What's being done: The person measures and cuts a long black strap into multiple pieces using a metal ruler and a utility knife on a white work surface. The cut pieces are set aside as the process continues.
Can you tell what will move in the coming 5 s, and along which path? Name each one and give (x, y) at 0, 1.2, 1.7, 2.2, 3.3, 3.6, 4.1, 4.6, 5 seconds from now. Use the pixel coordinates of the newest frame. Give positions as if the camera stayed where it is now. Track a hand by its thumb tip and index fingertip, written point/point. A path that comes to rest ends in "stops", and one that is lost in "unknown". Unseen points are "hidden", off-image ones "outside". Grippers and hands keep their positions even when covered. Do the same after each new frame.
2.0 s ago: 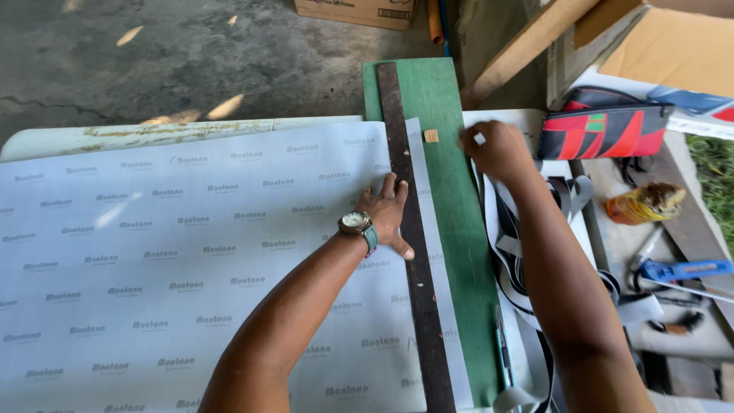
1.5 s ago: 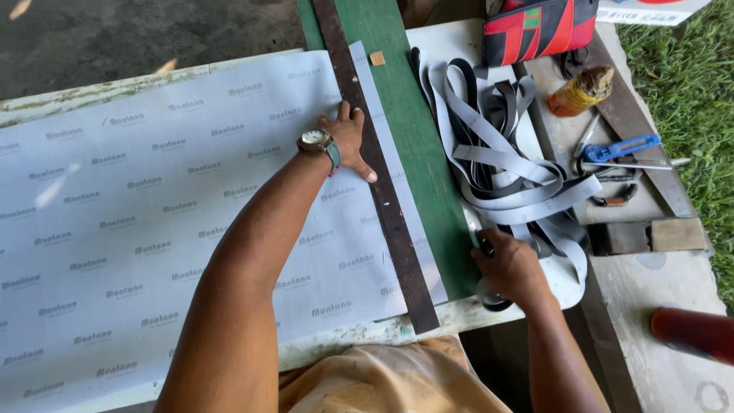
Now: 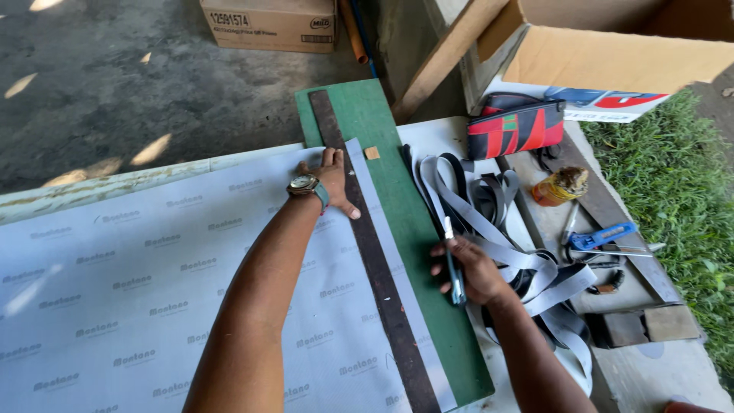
teal utility knife: (454, 264) (452, 268) (444, 251) (449, 265) (475, 318) (385, 195) (466, 320) outside outside
left hand: (356, 219)/(337, 148) (359, 215)/(339, 149) (360, 215)/(341, 148) (360, 213)/(338, 146) (354, 215)/(337, 143) (353, 216)/(334, 146) (358, 210)/(339, 140) (346, 226)/(320, 178) (347, 222)/(314, 188)
right hand: (450, 239)/(437, 248) (395, 352)/(390, 329) (449, 273)/(460, 258) (439, 288)/(443, 278) (471, 309)/(467, 315) (377, 171)/(372, 186) (438, 333)/(450, 344) outside outside

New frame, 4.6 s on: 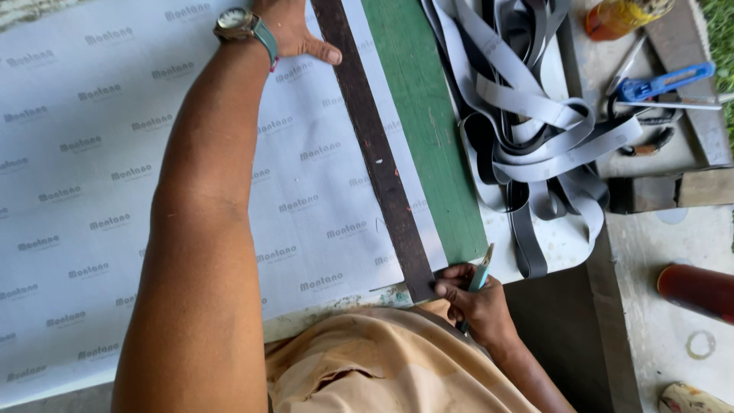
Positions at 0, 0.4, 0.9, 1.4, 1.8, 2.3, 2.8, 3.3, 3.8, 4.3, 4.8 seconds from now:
teal utility knife: (476, 287) (475, 284) (477, 284) (484, 274) (417, 37) outside outside (395, 26) (428, 173) outside outside
left hand: (341, 64)/outside (342, 58)/(301, 8) (339, 52)/outside (350, 53)/outside (357, 47)/outside (363, 49)/outside (366, 47)/outside (367, 48)/outside (370, 48)/outside (361, 38)/outside (369, 45)/outside
right hand: (440, 285)/(444, 275) (439, 284)/(445, 274) (437, 282)/(445, 276) (461, 265)/(462, 260) (411, 24)/(416, 30) outside outside (386, 9)/(394, 12) (417, 145)/(437, 153) outside outside

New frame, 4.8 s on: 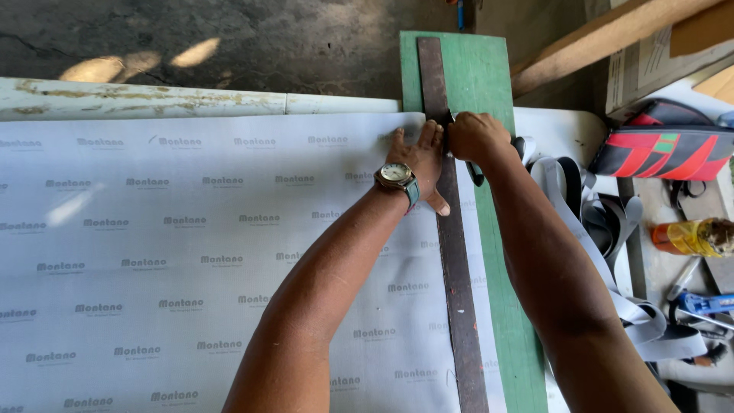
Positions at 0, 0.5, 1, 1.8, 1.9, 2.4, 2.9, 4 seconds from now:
teal utility knife: (466, 155) (474, 199) (493, 318) (479, 142) (480, 141) (470, 162) (470, 159) (488, 323)
right hand: (461, 143)/(463, 144) (465, 180)/(463, 182) (472, 275)/(484, 288) (477, 105)/(463, 124) (480, 109)/(471, 125) (457, 131)/(466, 147) (463, 145)/(463, 147) (473, 284)/(484, 296)

